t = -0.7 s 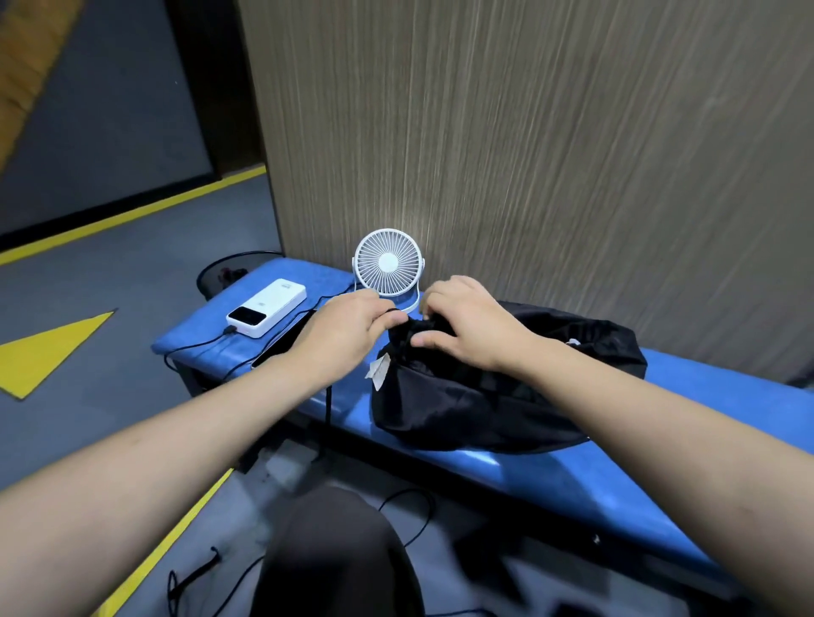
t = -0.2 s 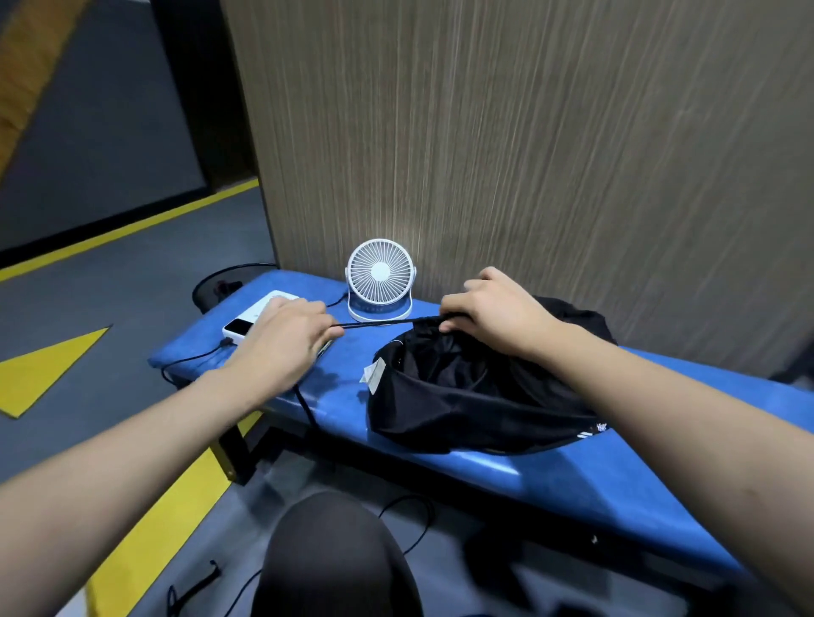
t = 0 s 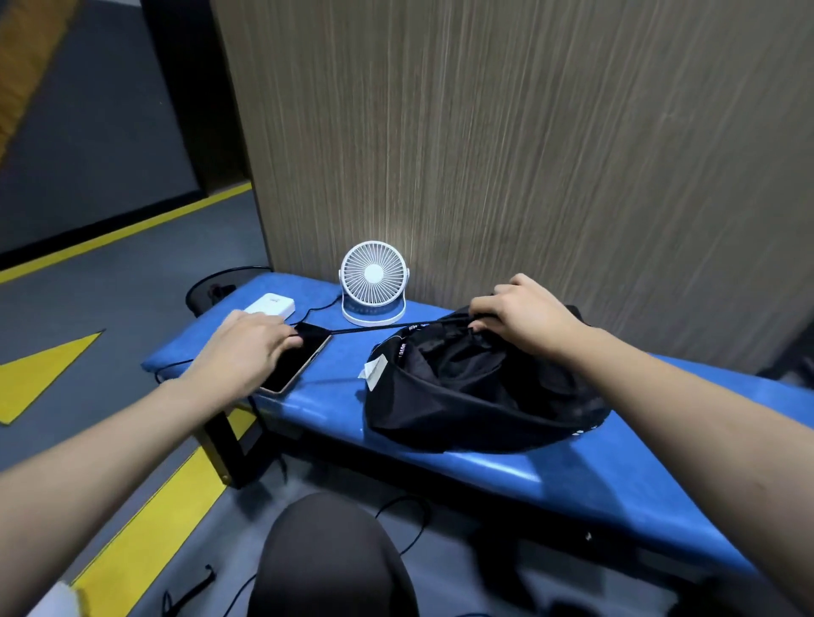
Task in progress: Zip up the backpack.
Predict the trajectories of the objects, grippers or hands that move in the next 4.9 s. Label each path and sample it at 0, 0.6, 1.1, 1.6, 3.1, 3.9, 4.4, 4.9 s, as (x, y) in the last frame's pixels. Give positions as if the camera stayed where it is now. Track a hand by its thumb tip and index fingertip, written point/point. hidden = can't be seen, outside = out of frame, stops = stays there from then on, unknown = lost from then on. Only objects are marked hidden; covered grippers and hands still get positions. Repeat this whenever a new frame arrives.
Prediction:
black drawstring bag: (481, 382) (482, 381) (485, 387) (487, 387) (487, 387) (808, 478) outside outside
left hand: (296, 333)/(290, 348) (423, 336)/(423, 315) (468, 313)/(452, 327) (440, 334)/(428, 343) (459, 409)/(445, 339) (763, 485)/(741, 396) outside/(798, 409) (777, 461)/(761, 392)
right hand: (469, 319)/(482, 319) (462, 322)/(469, 313) (462, 332)/(477, 317) (490, 332)/(508, 339) (523, 410)/(528, 344) outside outside outside

